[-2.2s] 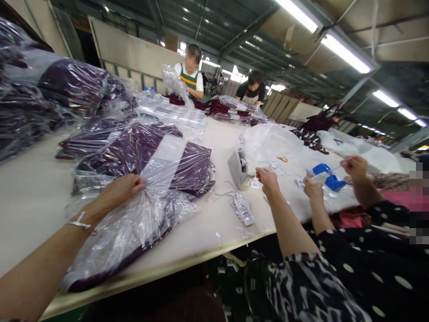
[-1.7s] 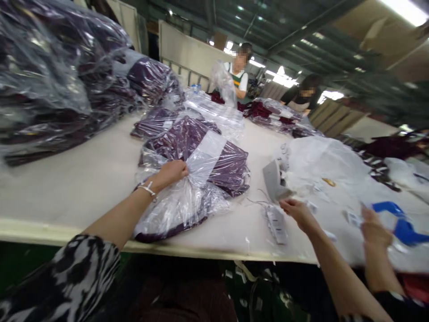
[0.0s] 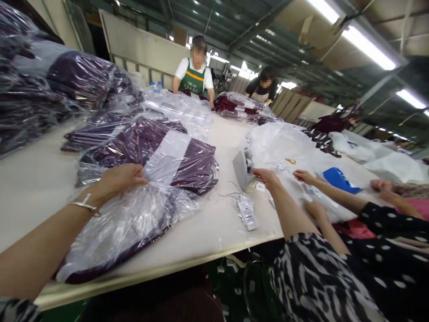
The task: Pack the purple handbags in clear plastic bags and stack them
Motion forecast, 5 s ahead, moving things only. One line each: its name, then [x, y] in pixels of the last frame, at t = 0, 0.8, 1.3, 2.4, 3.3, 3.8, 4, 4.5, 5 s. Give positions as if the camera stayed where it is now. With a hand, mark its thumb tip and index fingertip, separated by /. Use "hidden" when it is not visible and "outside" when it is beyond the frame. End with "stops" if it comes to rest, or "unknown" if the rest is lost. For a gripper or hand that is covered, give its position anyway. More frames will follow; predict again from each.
purple handbag in clear plastic bag: [152, 181] [152, 179] [148, 179] [139, 188] [104, 198] [103, 205] [117, 201] [143, 195] [139, 197]
right hand: [253, 169]/[255, 171] [181, 191]/[186, 194] [145, 187]/[149, 181] [69, 285]/[65, 272] [59, 249]/[62, 247] [49, 275]/[54, 271] [84, 284]/[85, 281] [65, 288]/[78, 281] outside/[44, 320]

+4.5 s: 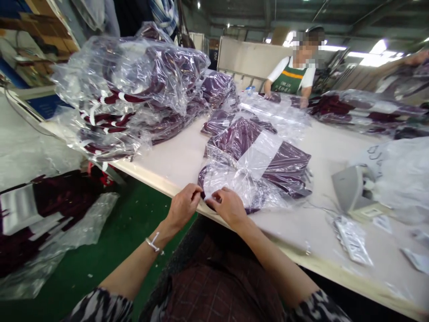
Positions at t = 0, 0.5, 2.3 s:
right hand: [209, 199]/[213, 199] [200, 204]/[202, 207] [311, 191]/[310, 181]

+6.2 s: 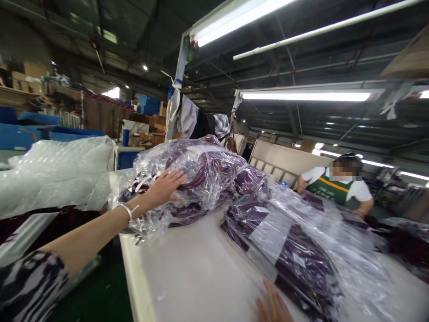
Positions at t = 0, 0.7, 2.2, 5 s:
purple handbag in clear plastic bag: [194, 165] [190, 177] outside [246, 310]
left hand: [178, 194]/[187, 176] [150, 207]/[157, 207] unknown
right hand: [256, 289]/[257, 275] [238, 169]/[233, 178] outside unknown

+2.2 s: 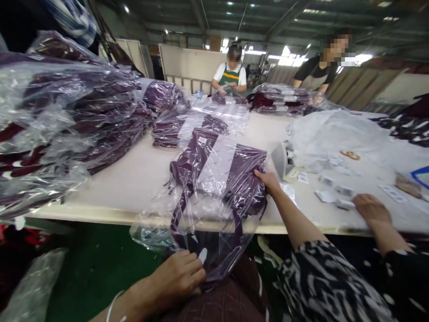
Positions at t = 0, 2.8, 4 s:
purple handbag in clear plastic bag: [214, 186] [186, 173] [193, 187]
small white hang tag: hidden [283, 190] [249, 271]
left hand: [205, 288]/[199, 282] [176, 134]/[161, 133] [245, 259]/[246, 264]
right hand: [253, 172]/[255, 173] [282, 198]/[288, 191] [254, 278]/[249, 239]

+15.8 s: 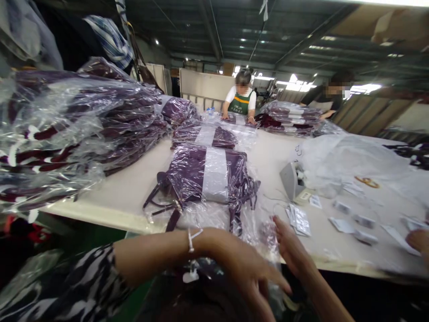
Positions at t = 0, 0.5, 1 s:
left hand: outside/[275, 300] [185, 190]/[191, 178] [177, 194]/[185, 185]
right hand: [272, 216]/[266, 217] [241, 189]/[244, 190] [254, 206]/[262, 210]

